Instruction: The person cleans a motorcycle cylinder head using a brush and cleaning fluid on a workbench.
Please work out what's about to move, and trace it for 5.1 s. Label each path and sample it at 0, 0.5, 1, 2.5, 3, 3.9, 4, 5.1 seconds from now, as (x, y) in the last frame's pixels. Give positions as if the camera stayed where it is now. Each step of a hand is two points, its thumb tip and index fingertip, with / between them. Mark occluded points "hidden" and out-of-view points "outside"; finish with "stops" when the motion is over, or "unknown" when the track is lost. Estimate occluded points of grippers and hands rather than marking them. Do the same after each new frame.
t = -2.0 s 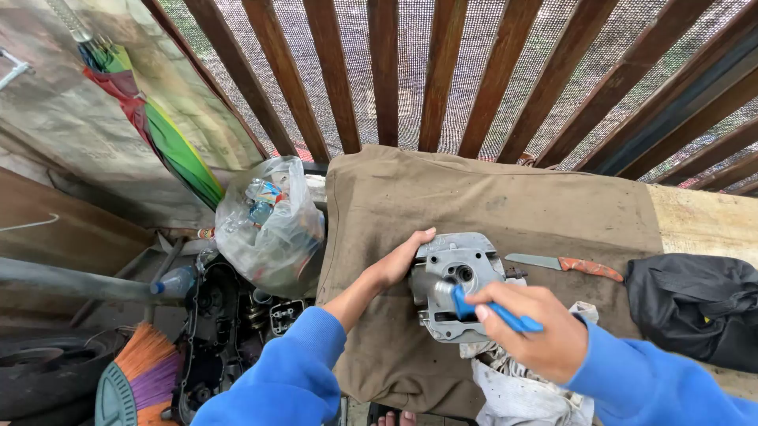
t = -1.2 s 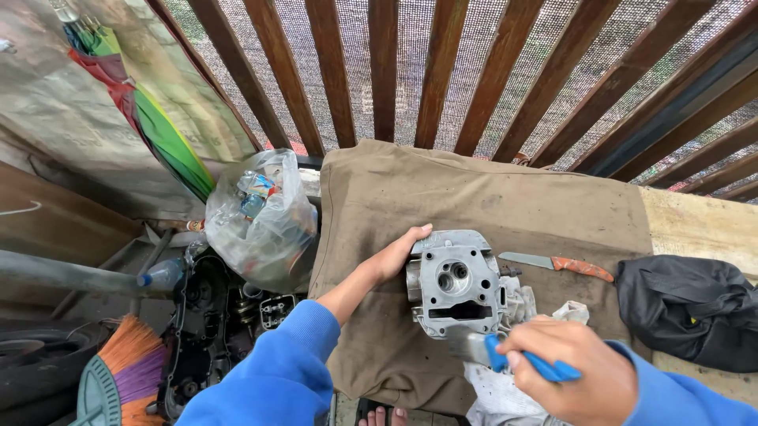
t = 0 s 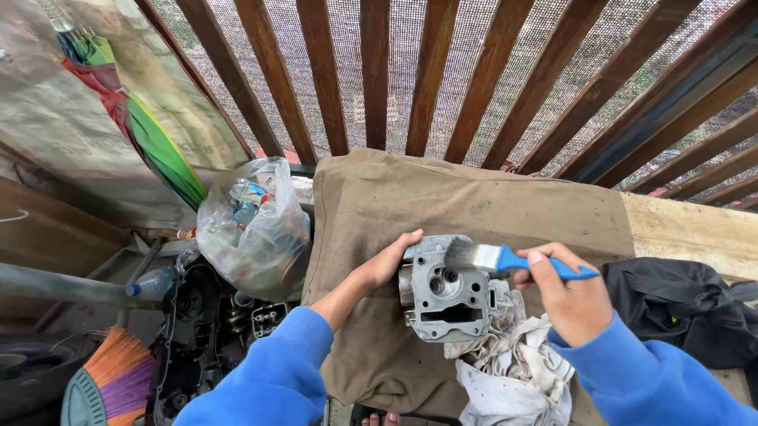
blue-handled paintbrush: (512, 260) (479, 303) (527, 323) (462, 303) (548, 300) (483, 299) (499, 291) (534, 316)
right hand: (535, 257)/(519, 258) (497, 297)/(488, 300) (539, 319)/(539, 324) (484, 305)/(471, 307) (568, 294)/(569, 303) (511, 283)/(499, 292) (527, 277)/(514, 286) (553, 321)/(546, 319)

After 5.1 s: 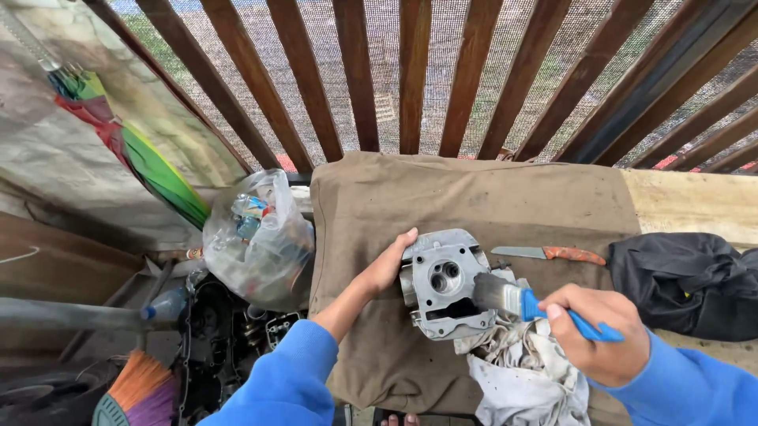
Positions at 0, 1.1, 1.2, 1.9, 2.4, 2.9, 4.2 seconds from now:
blue-handled paintbrush: (535, 308) (524, 274) (529, 264) (486, 309) (540, 335) (493, 313) (525, 342)
right hand: (554, 311)/(548, 309) (552, 254)/(541, 263) (562, 246)/(549, 257) (508, 309)/(503, 313) (566, 343)/(560, 340) (518, 323)/(511, 318) (542, 359)/(541, 356)

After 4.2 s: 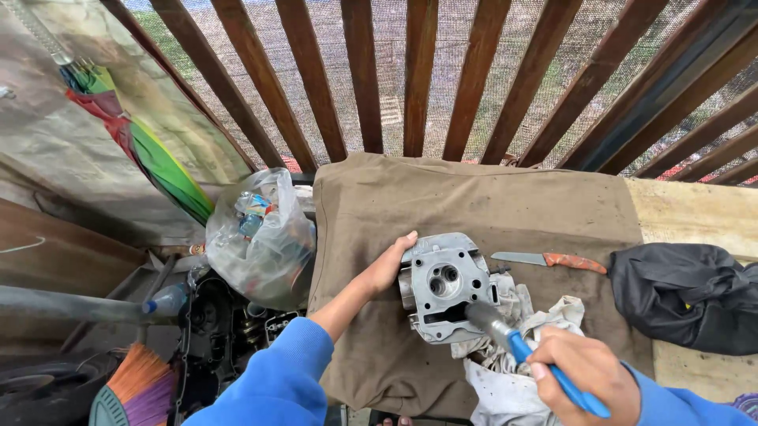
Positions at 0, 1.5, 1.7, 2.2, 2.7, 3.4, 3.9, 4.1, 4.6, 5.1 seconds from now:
blue-handled paintbrush: (522, 350) (472, 291) (460, 274) (452, 289) (440, 279) (446, 280) (458, 245) (445, 258) (434, 282) (444, 279)
grey metal cylinder head: (447, 288) (441, 285) (438, 284) (436, 286) (436, 286) (431, 286) (435, 291) (434, 293) stops
right hand: (539, 368)/(538, 365) (474, 317)/(483, 302) (461, 287)/(453, 270) (449, 299)/(454, 293) (444, 293)/(443, 281) (440, 288)/(445, 283) (444, 248)/(428, 232) (439, 259)/(449, 274) (459, 260)/(483, 275) (452, 222)/(473, 254)

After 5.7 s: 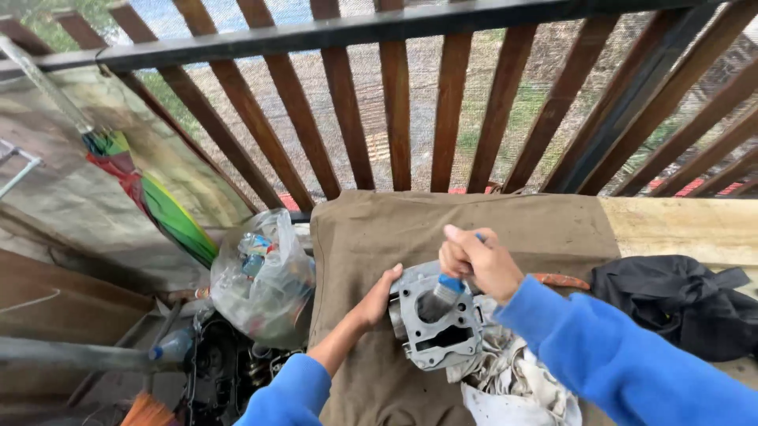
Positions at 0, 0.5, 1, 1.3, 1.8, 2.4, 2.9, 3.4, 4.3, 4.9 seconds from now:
blue-handled paintbrush: (451, 282) (443, 306) (421, 314) (438, 285) (434, 280) (443, 298) (441, 304) (415, 302) (469, 299) (471, 324)
grey metal cylinder head: (435, 315) (431, 311) (426, 312) (433, 311) (432, 308) (432, 314) (431, 312) (436, 297) (431, 309) (434, 308)
right hand: (451, 227)/(476, 261) (428, 315)/(436, 309) (419, 328)/(422, 321) (430, 291)/(435, 286) (426, 290)/(434, 283) (433, 302)/(442, 294) (439, 312)/(440, 300) (412, 311)/(406, 290) (463, 303)/(473, 296) (477, 333)/(482, 322)

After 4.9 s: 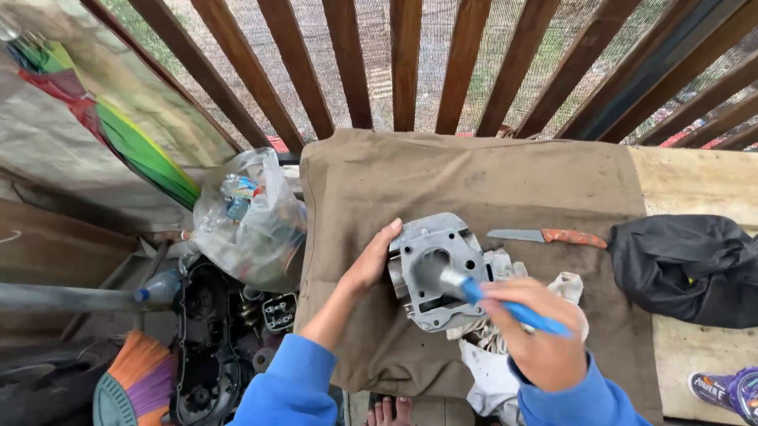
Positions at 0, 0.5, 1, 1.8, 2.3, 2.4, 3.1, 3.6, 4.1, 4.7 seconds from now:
blue-handled paintbrush: (480, 293) (481, 282) (537, 263) (491, 275) (507, 283) (515, 282) (464, 287) (485, 272) (477, 277) (482, 279)
right hand: (486, 303)/(493, 292) (489, 299)/(493, 285) (543, 262)/(549, 258) (495, 271)/(489, 269) (549, 258)/(526, 267) (557, 255)/(535, 265) (467, 299)/(480, 285) (487, 282)/(503, 273) (478, 292)/(492, 280) (482, 290)/(495, 279)

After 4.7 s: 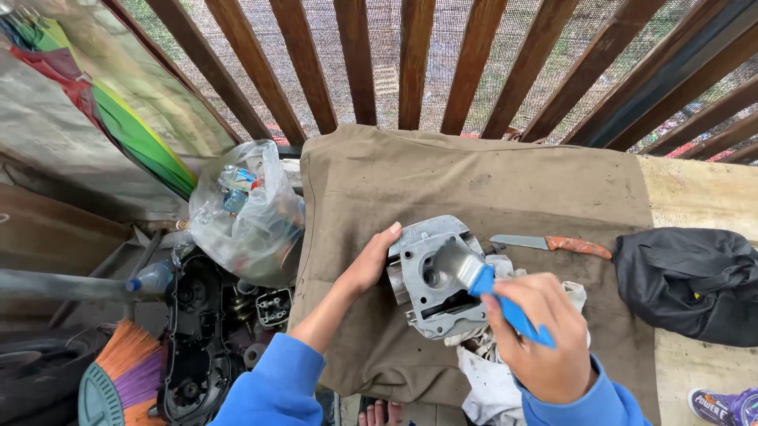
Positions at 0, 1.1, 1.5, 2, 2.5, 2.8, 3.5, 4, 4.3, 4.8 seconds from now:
blue-handled paintbrush: (488, 284) (465, 310) (494, 289) (474, 300) (496, 282) (470, 310) (467, 306) (474, 303) (481, 300) (482, 299)
right hand: (487, 296)/(502, 285) (466, 329)/(472, 316) (502, 300)/(512, 291) (475, 316)/(491, 301) (499, 297)/(519, 291) (474, 329)/(479, 317) (476, 313)/(471, 317) (487, 300)/(474, 304) (482, 309)/(480, 305) (485, 308)/(494, 300)

